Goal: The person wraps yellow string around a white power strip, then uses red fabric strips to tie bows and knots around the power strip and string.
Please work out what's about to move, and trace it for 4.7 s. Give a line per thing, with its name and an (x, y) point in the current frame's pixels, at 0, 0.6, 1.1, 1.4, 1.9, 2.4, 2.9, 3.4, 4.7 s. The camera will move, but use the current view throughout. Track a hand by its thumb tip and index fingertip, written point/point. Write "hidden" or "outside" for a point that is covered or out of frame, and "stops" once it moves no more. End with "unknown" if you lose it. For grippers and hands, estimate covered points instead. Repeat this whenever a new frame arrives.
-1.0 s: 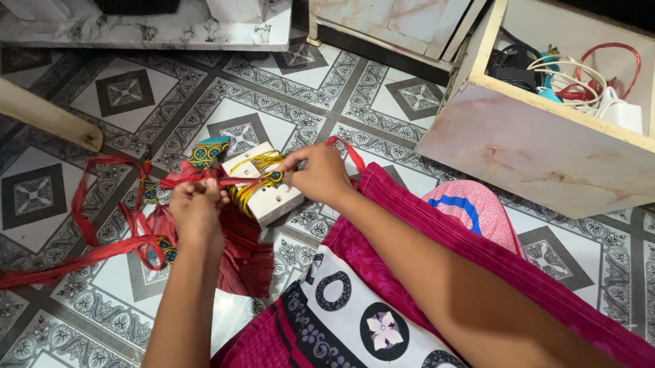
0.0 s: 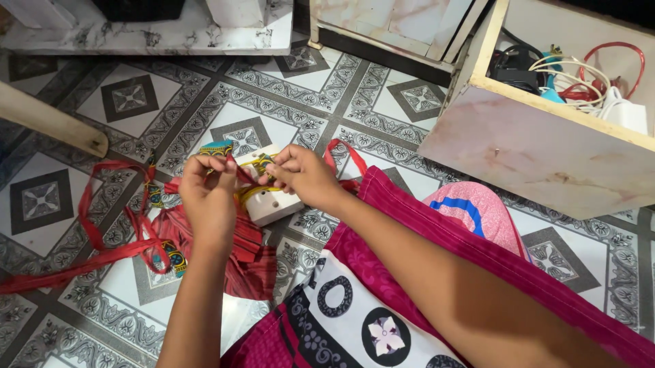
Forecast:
red fabric strip with patterned tip: (242, 175) (247, 177) (238, 194) stops
left hand: (230, 163)/(219, 169) (242, 163)/(233, 166) (230, 178)/(229, 171) (230, 178)/(224, 170) (226, 175)/(219, 171) (218, 177)/(212, 174) (216, 177)/(207, 176) (219, 180)/(209, 176) (221, 183)/(213, 180)
right hand: (269, 166)/(273, 168) (270, 167)/(270, 167) (286, 168)/(274, 158) (293, 152)/(288, 150) (267, 210)/(273, 178) (259, 206)/(262, 200) (269, 193)/(276, 185) (276, 176)/(266, 173) (293, 176)/(289, 176)

